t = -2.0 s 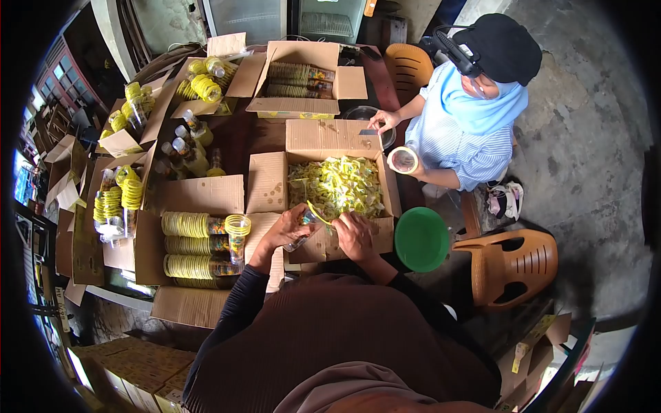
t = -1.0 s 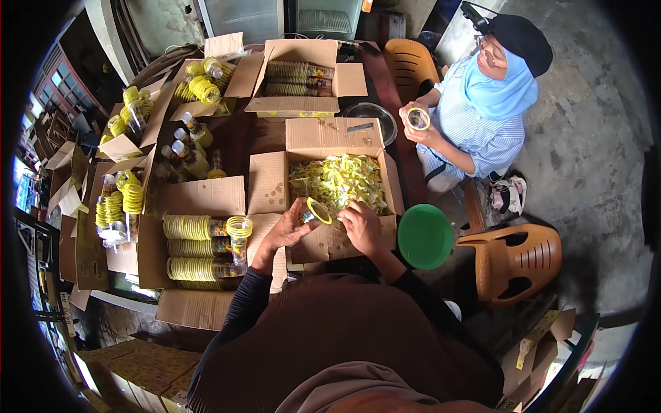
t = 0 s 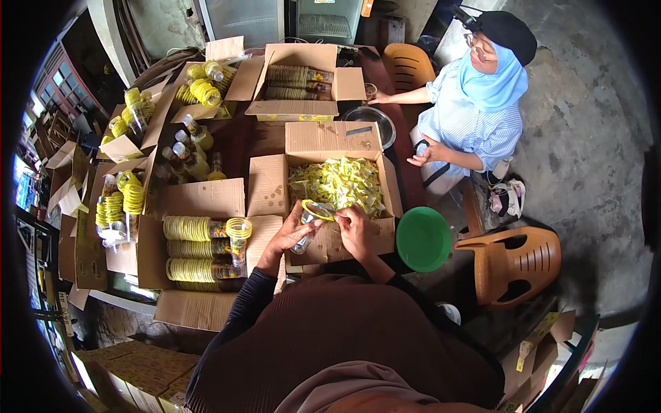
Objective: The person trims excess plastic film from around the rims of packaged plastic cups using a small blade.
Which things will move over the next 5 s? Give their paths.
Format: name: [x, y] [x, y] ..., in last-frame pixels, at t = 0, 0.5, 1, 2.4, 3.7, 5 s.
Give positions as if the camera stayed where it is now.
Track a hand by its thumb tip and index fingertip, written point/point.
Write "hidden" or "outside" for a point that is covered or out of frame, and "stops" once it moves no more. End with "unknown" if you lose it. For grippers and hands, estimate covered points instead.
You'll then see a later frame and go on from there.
clear plastic cup with yellow rim: [311, 221] [315, 216] [315, 222] [316, 226] [296, 238] [318, 237]
left hand: [318, 220]/[315, 205] [317, 219]/[317, 207] [320, 229]/[315, 212] [320, 242]/[311, 215] [296, 255]/[303, 230] [322, 252]/[314, 218]
right hand: [338, 214]/[340, 212] [348, 220]/[344, 216] [344, 224]/[343, 222] [348, 228]/[352, 225] [348, 222]/[351, 218] [356, 216]/[355, 200]

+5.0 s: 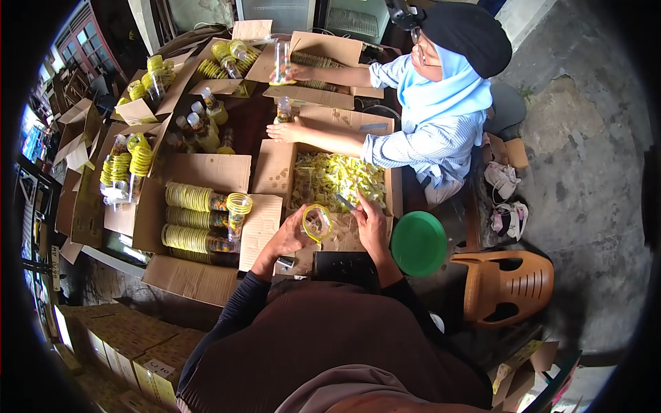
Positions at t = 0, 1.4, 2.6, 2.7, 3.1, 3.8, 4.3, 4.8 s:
clear plastic cup with yellow rim: [315, 223] [335, 215] [334, 210] [333, 209] [335, 214] [326, 229] [322, 231] [310, 219]
small metal blade: [346, 203] hidden [363, 202] [359, 199] hidden hidden hidden hidden
left hand: [316, 238]/[314, 204] [342, 224]/[333, 206] [344, 223]/[340, 203] [344, 221]/[338, 199] [338, 225]/[328, 195] [347, 234]/[350, 212] [341, 230]/[346, 213] [330, 214]/[333, 205]
right hand: [355, 209]/[357, 193] [366, 229]/[365, 221] [367, 207]/[367, 201] [368, 205]/[368, 201] [372, 206]/[373, 199] [373, 221]/[368, 213] [380, 228]/[376, 219] [357, 208]/[358, 210]

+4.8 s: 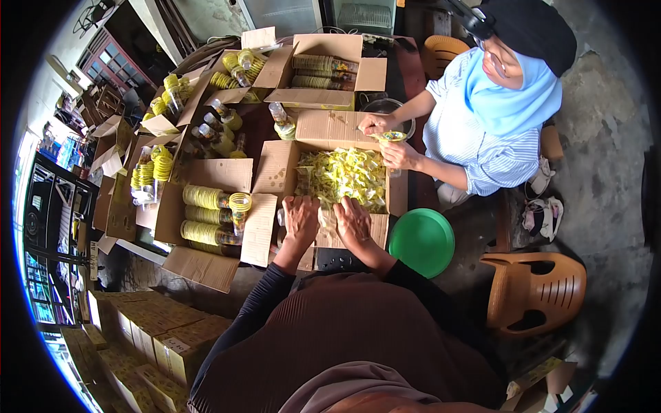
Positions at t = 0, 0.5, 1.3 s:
clear plastic cup with yellow rim: [293, 216] [284, 197] [291, 194]
left hand: [313, 212]/[316, 203] [302, 198]/[309, 190] [308, 206]/[318, 197]

